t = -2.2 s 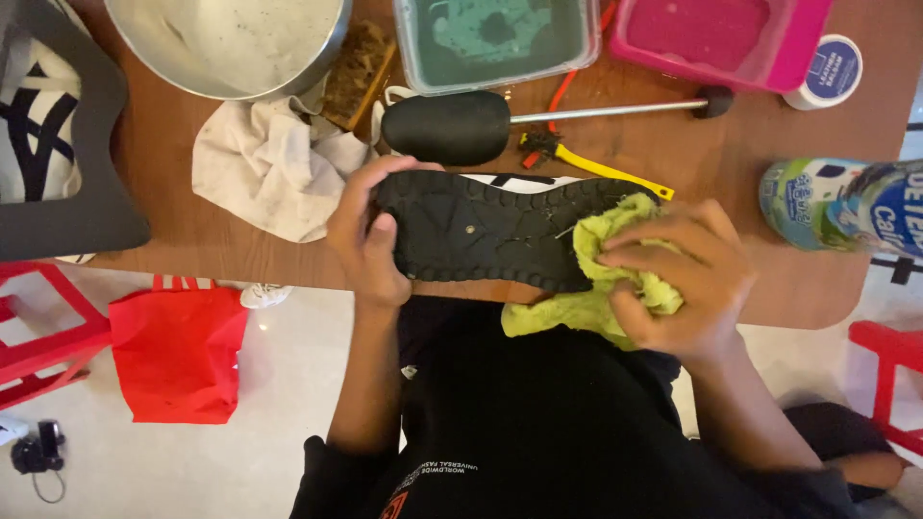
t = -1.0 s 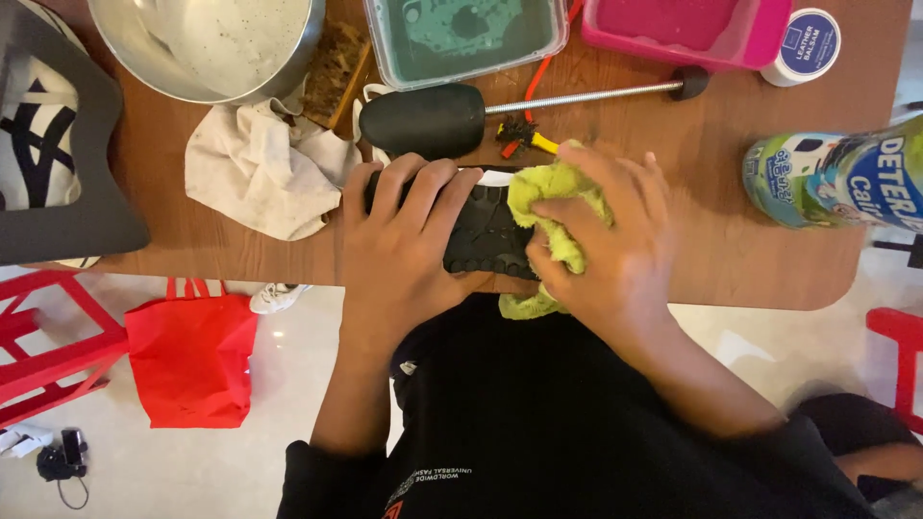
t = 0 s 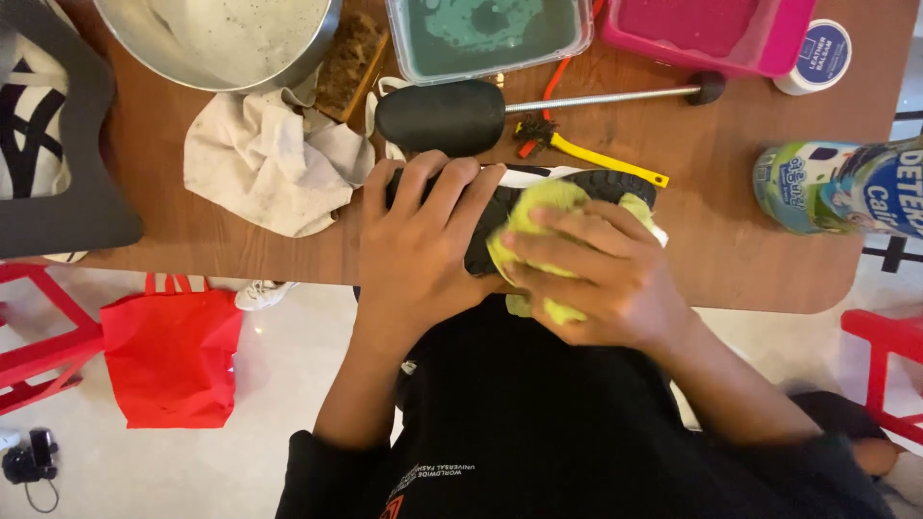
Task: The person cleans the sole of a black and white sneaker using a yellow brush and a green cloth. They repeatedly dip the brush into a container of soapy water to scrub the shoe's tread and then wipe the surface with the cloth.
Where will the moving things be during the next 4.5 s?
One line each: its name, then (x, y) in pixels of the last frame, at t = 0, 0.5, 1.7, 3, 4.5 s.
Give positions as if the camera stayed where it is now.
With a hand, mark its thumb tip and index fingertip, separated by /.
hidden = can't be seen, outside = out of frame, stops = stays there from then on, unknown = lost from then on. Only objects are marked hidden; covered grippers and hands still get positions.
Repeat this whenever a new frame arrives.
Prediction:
green cloth: (555, 242) (533, 248) (541, 230) (569, 238) (579, 245)
left hand: (511, 236)/(490, 169) (512, 235)/(498, 167) (543, 260)/(496, 160) (540, 271)/(484, 173) (548, 279)/(489, 169)
right hand: (524, 276)/(513, 272) (495, 261)/(509, 260) (527, 265)/(519, 217) (561, 219)/(550, 205) (552, 248)/(534, 252)

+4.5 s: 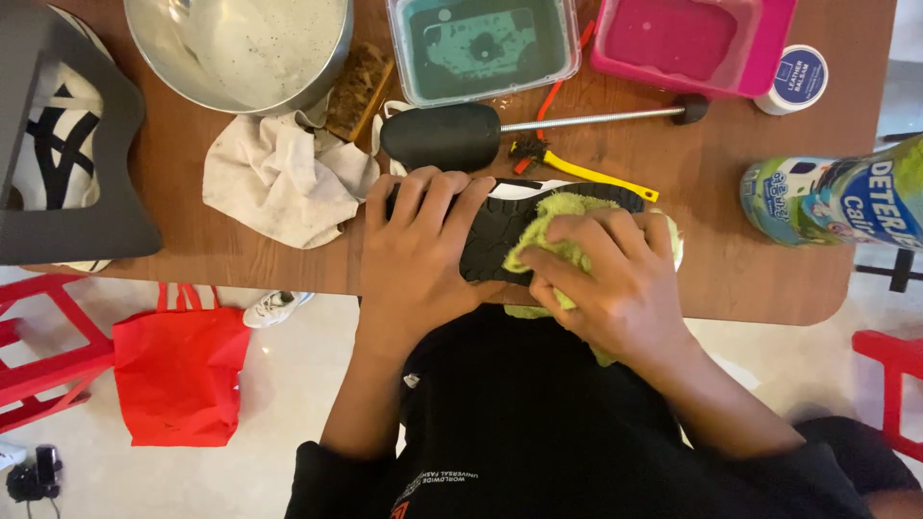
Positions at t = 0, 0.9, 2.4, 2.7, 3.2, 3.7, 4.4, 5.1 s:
black and white sneaker: (513, 232) (512, 230) (501, 256) (501, 266) (491, 255) (495, 259) (493, 263) (500, 258)
green cloth: (570, 252) (552, 267) (648, 305) (654, 290) (597, 249) (604, 238) (597, 253) (611, 275)
left hand: (539, 283)/(483, 181) (532, 266)/(478, 183) (500, 290)/(510, 222) (514, 306)/(515, 228) (511, 298)/(496, 224) (505, 296)/(498, 223) (505, 312)/(525, 212) (534, 278)/(552, 189)
right hand: (544, 255)/(527, 259) (523, 231)/(533, 250) (655, 275)/(664, 249) (656, 248)/(656, 224) (571, 220)/(578, 228) (580, 214)/(570, 223) (575, 237)/(567, 208) (594, 250)/(603, 225)

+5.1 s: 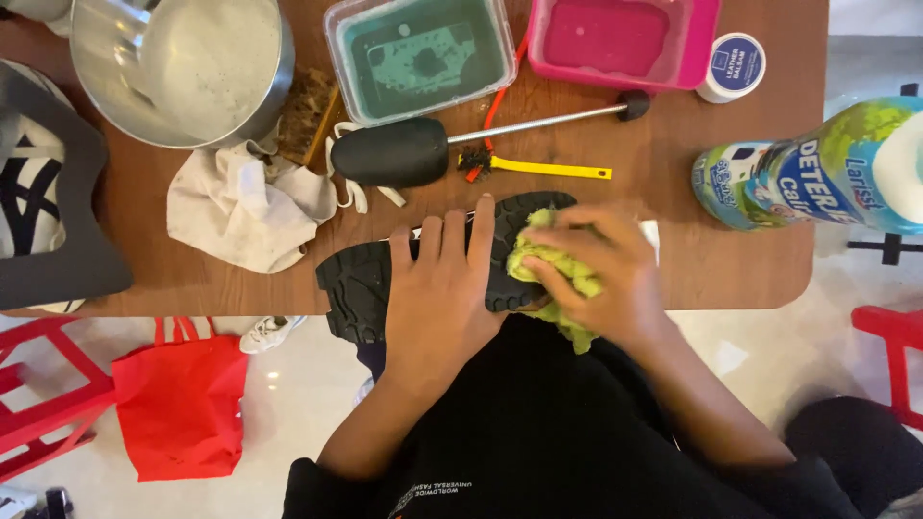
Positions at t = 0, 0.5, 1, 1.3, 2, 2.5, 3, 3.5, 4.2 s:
green cloth: (557, 271) (590, 265) (584, 273) (573, 244) (557, 246) (561, 253) (565, 247) (619, 273) (597, 266)
left hand: (486, 281)/(486, 192) (495, 289)/(484, 197) (479, 286)/(483, 195) (497, 288)/(484, 198) (495, 276)/(480, 203) (494, 280)/(481, 206) (503, 279)/(481, 204) (495, 282)/(485, 198) (507, 281)/(485, 202)
right hand: (540, 248)/(543, 223) (574, 216)/(574, 204) (570, 230)/(567, 223) (547, 201)/(548, 198) (535, 212)/(534, 194) (543, 209)/(542, 210) (538, 193)/(543, 187) (607, 214)/(605, 206) (559, 231)/(571, 227)

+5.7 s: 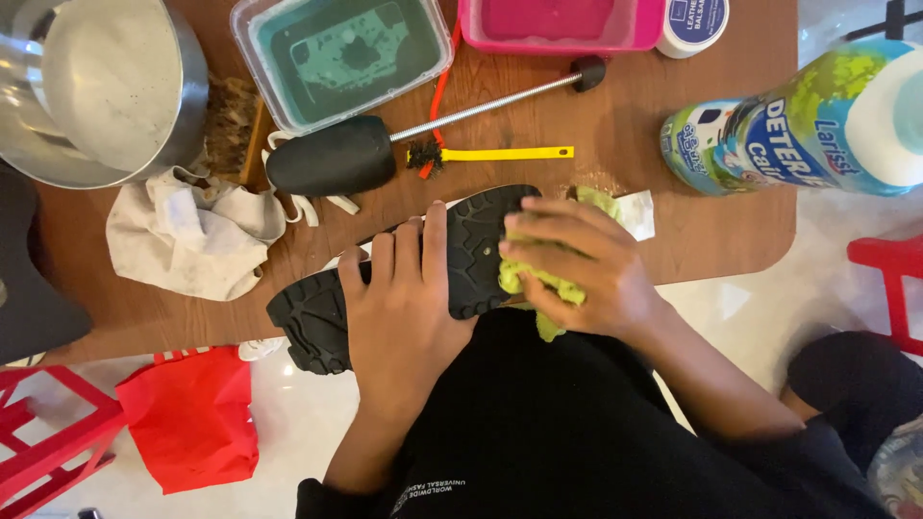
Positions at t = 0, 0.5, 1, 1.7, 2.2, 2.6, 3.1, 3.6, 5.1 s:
black and white sneaker: (410, 277) (410, 281) (407, 282) (405, 281) (405, 280) (404, 283) (399, 288) (394, 295) (389, 300)
green cloth: (551, 271) (554, 265) (557, 279) (542, 277) (562, 283) (524, 259) (581, 269) (564, 281) (544, 297)
left hand: (479, 278)/(432, 209) (460, 282)/(432, 211) (444, 294)/(431, 215) (436, 293)/(432, 213) (438, 291)/(431, 215) (457, 285)/(431, 214) (453, 288)/(400, 222) (444, 291)/(393, 233) (444, 292)/(389, 246)
right hand: (517, 266)/(504, 250) (506, 231)/(491, 221) (533, 253)/(522, 248) (512, 249)/(499, 252) (563, 255)/(546, 259) (505, 268)/(506, 224) (583, 224)/(576, 202) (543, 280)/(535, 279) (510, 268)/(514, 270)

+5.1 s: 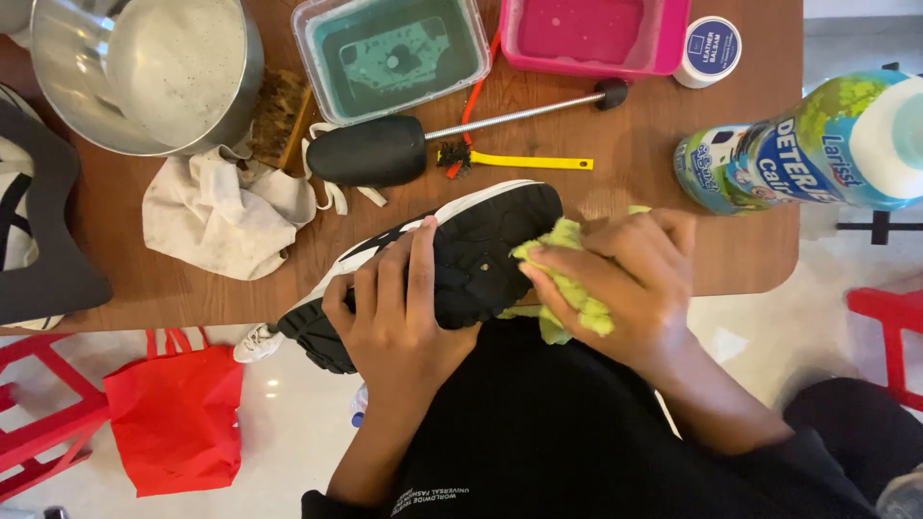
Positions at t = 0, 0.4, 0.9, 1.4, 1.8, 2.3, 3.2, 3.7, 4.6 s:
black and white sneaker: (421, 274) (424, 275) (430, 278) (429, 274) (436, 268) (435, 266) (436, 264) (439, 265) (423, 270)
green cloth: (568, 281) (567, 283) (593, 265) (578, 264) (526, 256) (578, 256) (521, 262) (562, 263) (428, 287)
left hand: (473, 271)/(427, 222) (462, 274)/(436, 221) (489, 278)/(450, 220) (487, 278)/(448, 216) (484, 273)/(470, 207) (472, 285)/(468, 201) (497, 273)/(468, 203) (518, 396)/(453, 261) (405, 302)/(287, 226)
right hand: (538, 253)/(542, 254) (542, 245)/(547, 258) (571, 225)/(581, 218) (569, 204)/(582, 200) (508, 280)/(516, 227) (575, 213)/(572, 195) (497, 271)/(487, 238) (554, 220)/(561, 187) (440, 309)/(391, 294)

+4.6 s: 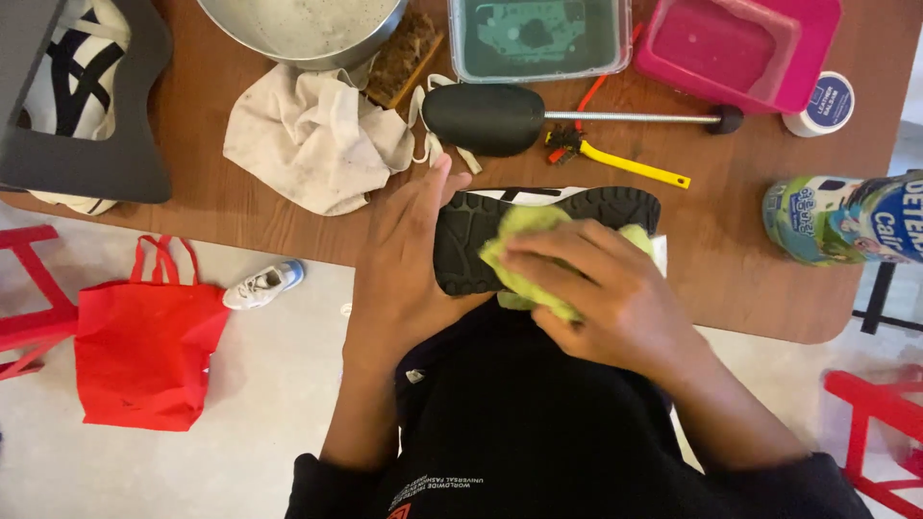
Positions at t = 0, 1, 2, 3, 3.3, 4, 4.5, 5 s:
green cloth: (541, 259) (535, 294) (646, 270) (594, 277) (804, 251) (519, 202) (255, 222) (207, 151)
left hand: (515, 269)/(434, 161) (492, 275)/(411, 150) (618, 353)/(644, 254) (593, 256)/(585, 247) (653, 332)/(657, 209) (518, 196)/(440, 138) (272, 244)/(199, 247) (277, 177)/(205, 137)
right hand: (542, 285)/(506, 258) (545, 300)/(512, 283) (670, 235)/(663, 214) (599, 321)/(599, 287) (714, 297)/(699, 260) (577, 312)/(592, 170) (339, 253)/(316, 158) (318, 173)/(322, 140)

